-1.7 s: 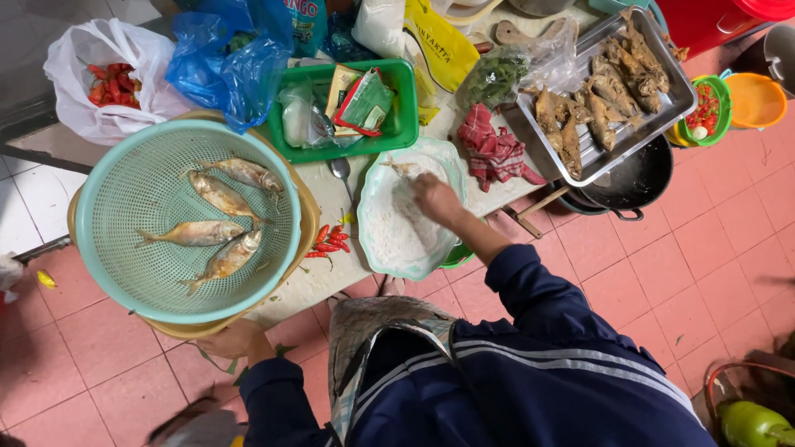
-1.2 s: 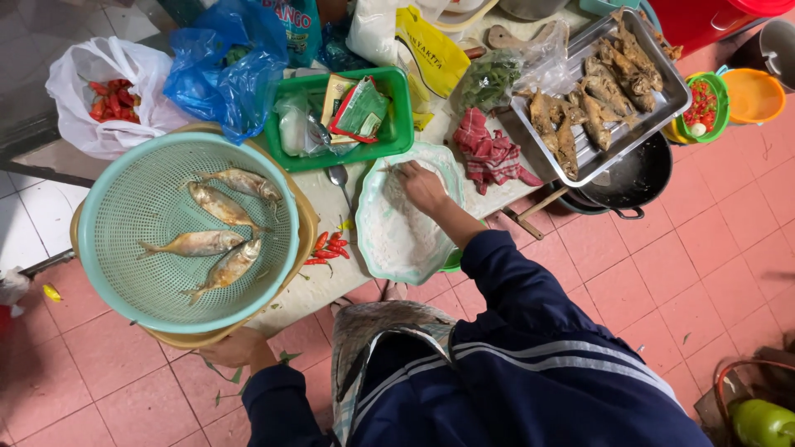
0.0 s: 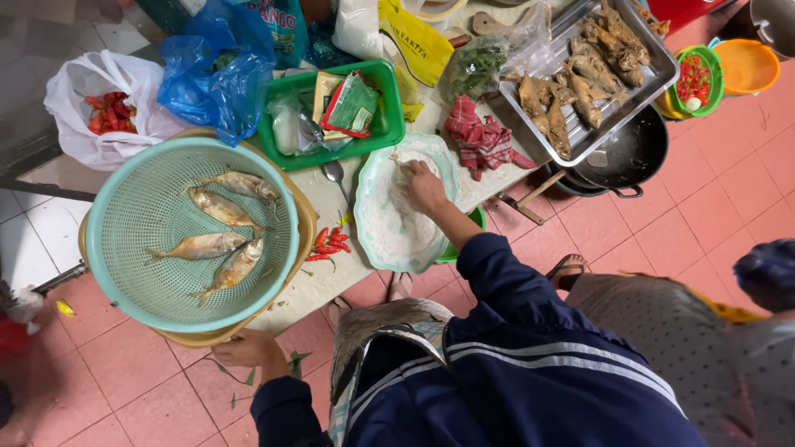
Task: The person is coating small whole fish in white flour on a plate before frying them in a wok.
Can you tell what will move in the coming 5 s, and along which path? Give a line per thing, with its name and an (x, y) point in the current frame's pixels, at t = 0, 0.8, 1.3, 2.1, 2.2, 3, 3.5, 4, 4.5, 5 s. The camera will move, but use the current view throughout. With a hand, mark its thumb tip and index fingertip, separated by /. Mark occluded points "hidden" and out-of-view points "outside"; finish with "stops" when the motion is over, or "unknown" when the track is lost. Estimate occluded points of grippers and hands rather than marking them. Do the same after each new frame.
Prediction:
small whole fish: (406, 174) (398, 210) (392, 197) (388, 210) (388, 210) (385, 219) (384, 184) (396, 177) (394, 180) (386, 198)
left hand: (226, 333)/(225, 337) (356, 273)/(345, 260) (364, 270)/(351, 258) (361, 268)/(343, 253) stops
right hand: (404, 184)/(402, 169) (395, 219)/(406, 210) (401, 202)/(383, 189) (404, 174)/(403, 168) (387, 183)/(385, 173) (394, 228)/(388, 211) (380, 203)/(375, 191) (390, 227)/(388, 222) (410, 195)/(403, 171) (401, 211)/(387, 182)

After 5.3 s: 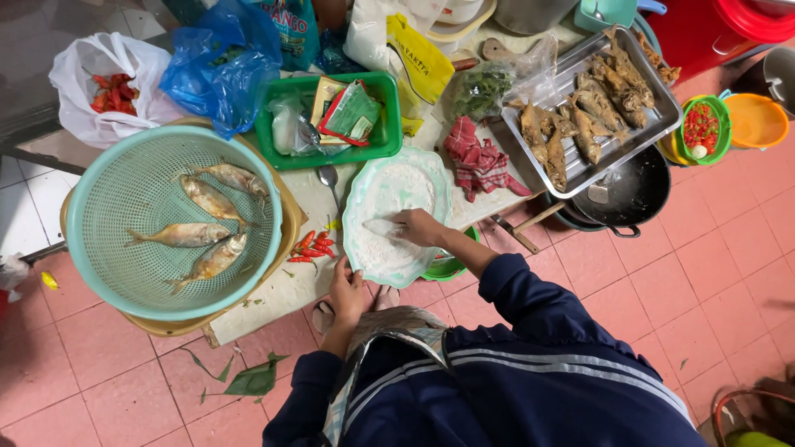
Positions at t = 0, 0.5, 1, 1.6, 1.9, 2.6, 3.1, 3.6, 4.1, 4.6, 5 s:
small whole fish: (388, 228) (384, 214) (393, 221) (401, 190) (409, 184) stops
small whole fish: (210, 199) (210, 199) (210, 199) (210, 199) (210, 199) (210, 199) (210, 199) (240, 186) (231, 205) (374, 185) (396, 206)
left hand: (362, 271)/(347, 256) (359, 274)/(346, 258) (361, 274)/(347, 258) (364, 273)/(349, 257) (362, 274)/(349, 258) (366, 271)/(351, 255) (357, 290)/(343, 275) (348, 290)/(343, 276) (350, 292)/(348, 278) (364, 292)/(361, 277) (368, 285)/(362, 272)
right hand: (396, 236)/(390, 222) (376, 216)/(373, 207) (393, 242)/(395, 221) (403, 206)/(396, 185) (400, 203)/(398, 188) (397, 249)/(391, 246) (316, 191)/(306, 181) (255, 198)/(264, 170) (246, 206)/(247, 188) (382, 194)/(383, 181) (405, 213)/(403, 194)

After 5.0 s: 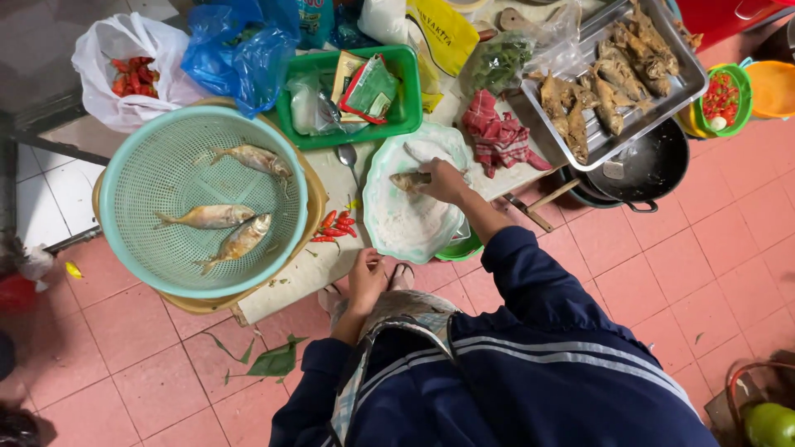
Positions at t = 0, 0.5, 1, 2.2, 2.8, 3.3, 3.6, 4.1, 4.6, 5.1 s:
left hand: (384, 263)/(378, 250) (378, 261)/(364, 248) stops
right hand: (420, 190)/(418, 170) (387, 235)/(385, 224) (420, 190)/(416, 187) (415, 216)/(412, 191) (389, 238)/(380, 221) (408, 187)/(400, 180) (411, 192)/(403, 178) (395, 209)/(396, 200) (400, 236)/(406, 223) (400, 190)/(394, 184)

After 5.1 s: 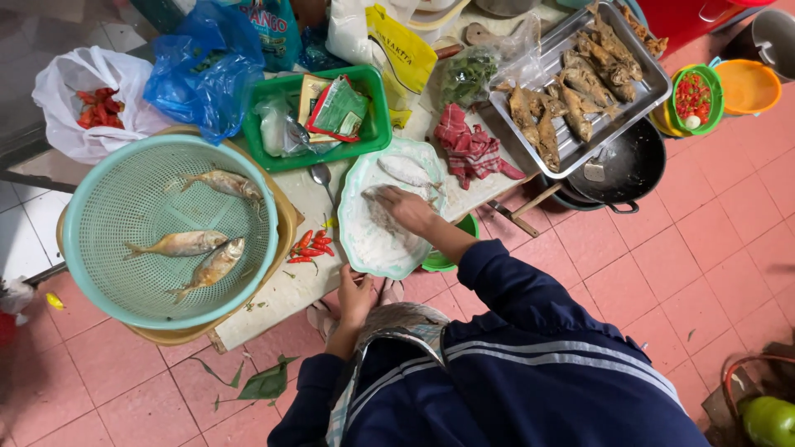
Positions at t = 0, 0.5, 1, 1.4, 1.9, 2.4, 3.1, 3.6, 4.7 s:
small whole fish: (390, 197) (396, 196) (396, 197) (395, 211) (395, 206) (390, 199) (389, 202) (401, 191) (401, 180)
right hand: (382, 203)/(376, 197) (377, 240)/(383, 233) (396, 202)/(393, 195) (407, 221)/(402, 209) (380, 208)/(375, 202) (397, 231)/(392, 225) (407, 212)/(392, 192) (385, 238)/(384, 227) (421, 175)/(415, 165)

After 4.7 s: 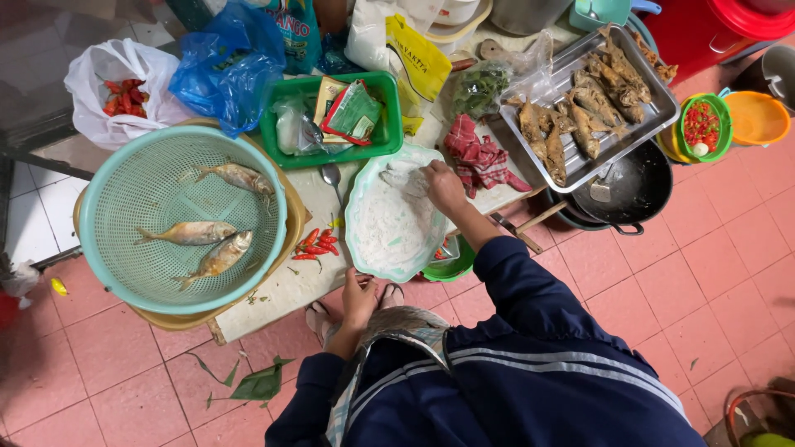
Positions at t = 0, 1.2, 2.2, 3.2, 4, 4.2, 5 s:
small whole fish: (409, 184) (413, 199) stops
small whole fish: (196, 232) (196, 232) (226, 239) (389, 206) (213, 247) (212, 239) (212, 239)
small whole fish: (222, 256) (222, 256) (222, 256) (222, 256) (222, 256) (230, 285) (237, 254)
left hand: (372, 281)/(358, 267) (362, 290)/(355, 277) (351, 287)/(350, 279) (378, 289)/(374, 276) (350, 294)/(346, 286) (357, 293)/(352, 284) (358, 294)/(354, 284)
right hand: (428, 182)/(422, 172) (436, 225)/(441, 208) (284, 224)/(273, 209) (412, 205)/(409, 200) (274, 224)/(261, 220) (287, 258)/(276, 250) (283, 245)/(276, 237)

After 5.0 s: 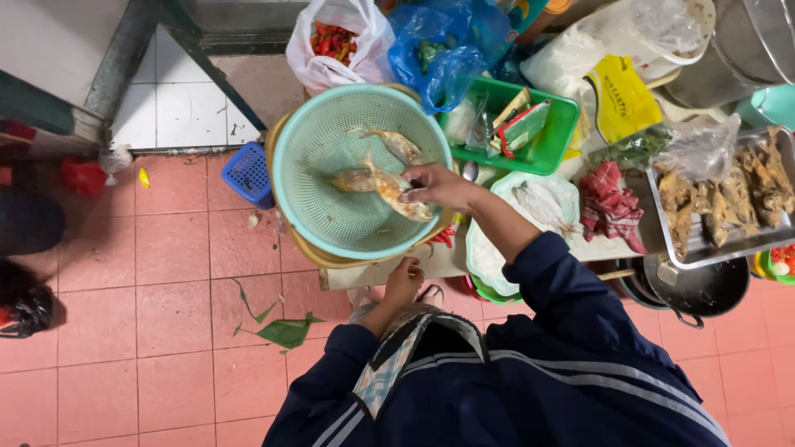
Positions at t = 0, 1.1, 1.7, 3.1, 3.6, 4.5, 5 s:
small whole fish: (400, 195) (503, 217) (492, 212) (506, 219) (503, 220) (496, 208) (484, 219)
left hand: (420, 273)/(418, 263) (437, 260)/(431, 249) (435, 264)/(427, 250) (441, 266)/(433, 250) (436, 267)/(430, 253) (435, 263)/(427, 248) (436, 261)/(427, 247)
right hand: (405, 202)/(402, 193) (463, 248)/(470, 246) (487, 217)/(487, 212) (468, 246)/(469, 242) (510, 239)/(509, 224) (489, 210)/(492, 210) (488, 235)/(486, 220)

